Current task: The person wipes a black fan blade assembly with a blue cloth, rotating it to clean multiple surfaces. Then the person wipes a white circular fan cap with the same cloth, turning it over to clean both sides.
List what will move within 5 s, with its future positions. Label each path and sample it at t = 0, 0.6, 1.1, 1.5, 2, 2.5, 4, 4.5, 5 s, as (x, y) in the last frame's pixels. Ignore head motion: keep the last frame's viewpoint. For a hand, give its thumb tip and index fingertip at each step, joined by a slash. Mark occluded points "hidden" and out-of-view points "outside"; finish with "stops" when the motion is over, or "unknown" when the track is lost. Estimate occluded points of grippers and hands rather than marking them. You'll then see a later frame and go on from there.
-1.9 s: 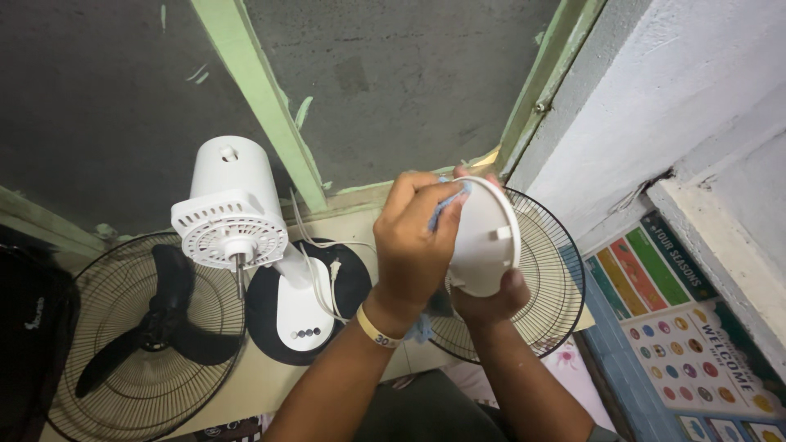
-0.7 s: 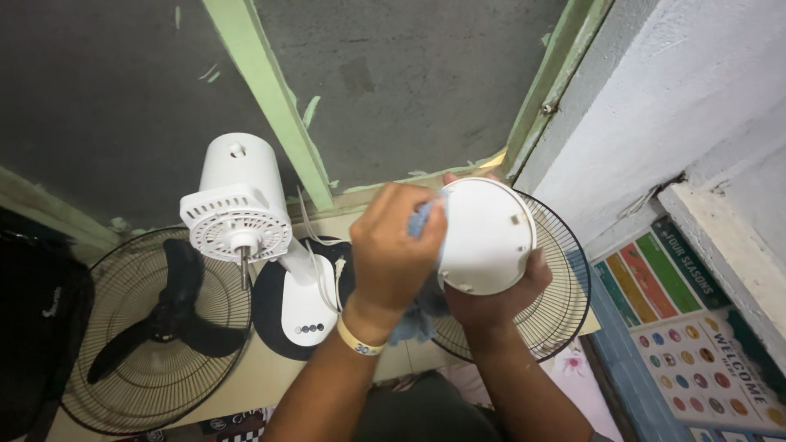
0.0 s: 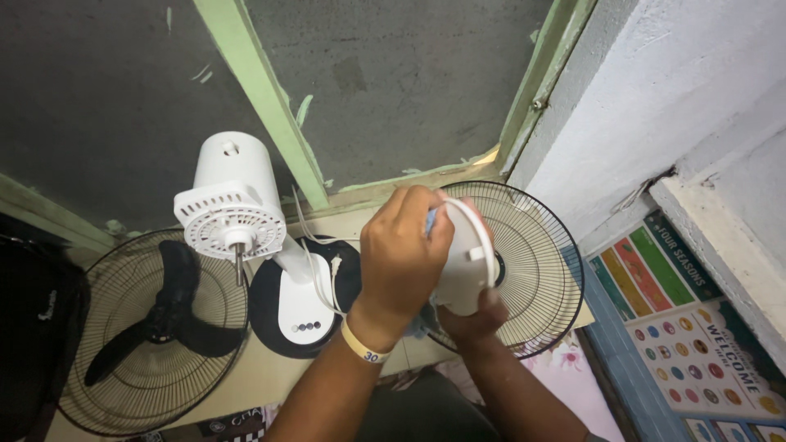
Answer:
white round fan cap: (462, 257) (473, 253) (465, 252) (464, 243) (441, 240) (454, 234) (466, 247) (455, 242) (470, 259)
light blue cloth: (429, 252) (371, 296) (421, 310) (425, 275) (410, 261) (393, 288) (448, 271) (468, 258) (439, 237)
left hand: (442, 209)/(436, 205) (455, 222)/(460, 204) (460, 230)/(463, 226) (436, 220)/(444, 205) (462, 231)/(461, 225) (486, 281)/(483, 277) (459, 240)/(467, 227) (470, 270)/(495, 245) (447, 232)/(470, 208)
right hand: (496, 286)/(466, 223) (520, 266)/(463, 207) (516, 239)/(456, 210) (519, 224)/(455, 198) (498, 222)/(424, 199) (516, 218)/(436, 200) (524, 226)/(452, 184) (519, 234)/(451, 186) (500, 261)/(460, 226)

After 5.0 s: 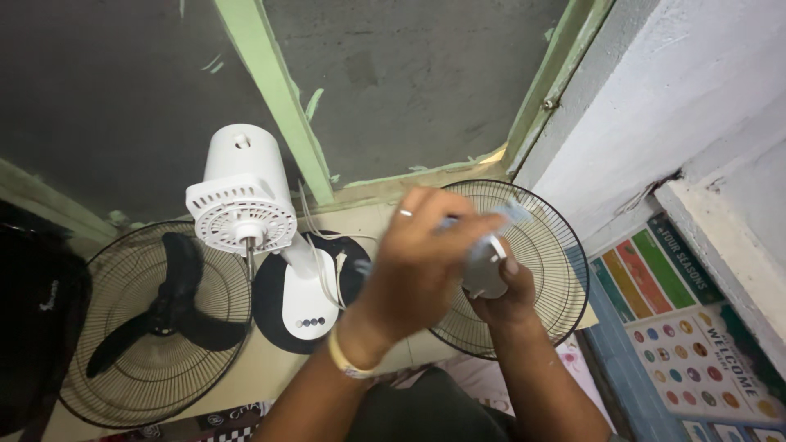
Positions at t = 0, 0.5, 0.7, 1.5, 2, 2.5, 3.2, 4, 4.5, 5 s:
white round fan cap: (481, 260) (496, 257) (504, 267) (485, 225) (489, 208) (485, 236) (483, 192) (459, 184) (468, 193) (473, 185)
light blue cloth: (461, 239) (448, 268) (471, 250) (434, 267) (451, 270) (472, 209) (429, 229) (425, 224) (423, 247) (453, 223)
left hand: (468, 234)/(495, 212) (449, 225)/(477, 200) (463, 239)/(499, 220) (399, 218)/(423, 200) (462, 249)/(461, 202) (468, 216)/(484, 184) (425, 203)/(437, 169) (428, 207)/(422, 154) (435, 184)/(443, 138) (468, 222)/(474, 178)
right hand: (513, 263)/(471, 226) (547, 270)/(482, 224) (548, 269)/(490, 218) (524, 199)/(508, 184) (497, 193)/(479, 183) (496, 199)/(482, 186) (501, 188)/(477, 178) (461, 203)/(443, 186) (488, 175)/(465, 157) (473, 213)/(452, 188)

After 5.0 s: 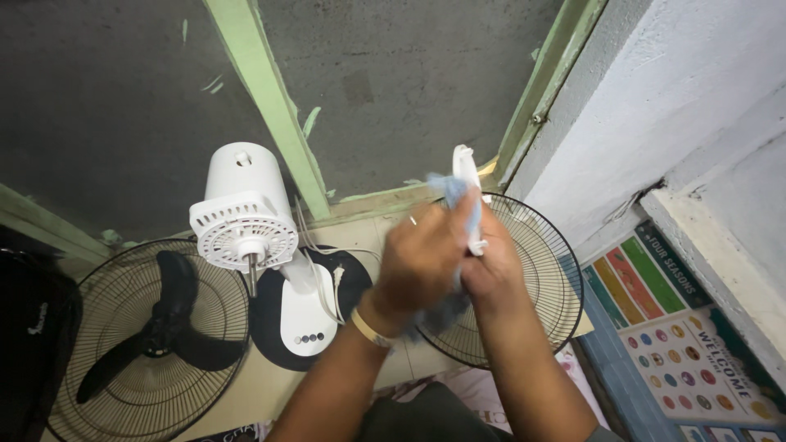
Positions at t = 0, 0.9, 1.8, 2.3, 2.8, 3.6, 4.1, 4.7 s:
white round fan cap: (468, 196) (460, 194) (475, 193) (471, 206) (455, 214) (464, 207) (490, 199) (489, 193)
light blue cloth: (451, 233) (431, 218) (404, 234) (436, 213) (449, 247) (422, 254) (436, 254) (423, 261)
left hand: (465, 233)/(470, 189) (452, 229)/(449, 184) (395, 209)/(384, 189) (443, 239)/(455, 206) (450, 265)/(464, 260) (397, 229)/(413, 216) (448, 254)/(454, 230) (415, 226)/(428, 204)
right hand: (469, 223)/(447, 199) (472, 196)/(444, 192) (490, 209)/(495, 171) (515, 211)/(483, 182) (496, 211)/(477, 177) (502, 206)/(485, 169) (533, 203)/(522, 160) (517, 206)/(527, 165)

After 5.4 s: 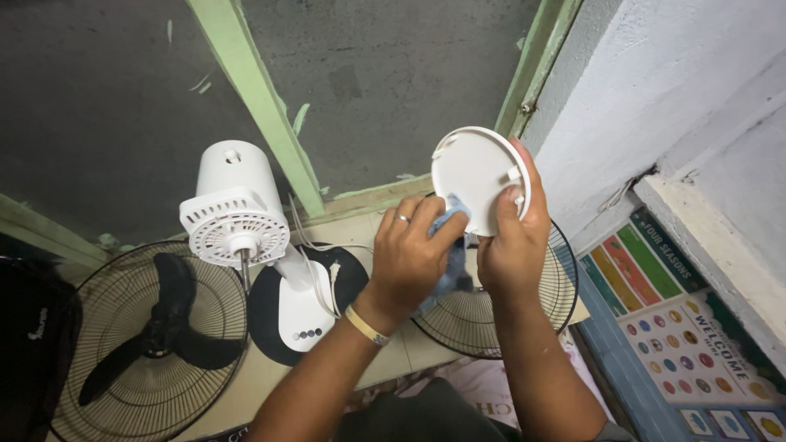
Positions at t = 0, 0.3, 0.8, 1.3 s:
light blue cloth: (446, 252) (418, 284) (443, 254) (444, 259)
left hand: (453, 232)/(463, 217) (450, 232)/(451, 229) (445, 233)/(458, 216) (450, 234)/(458, 222)

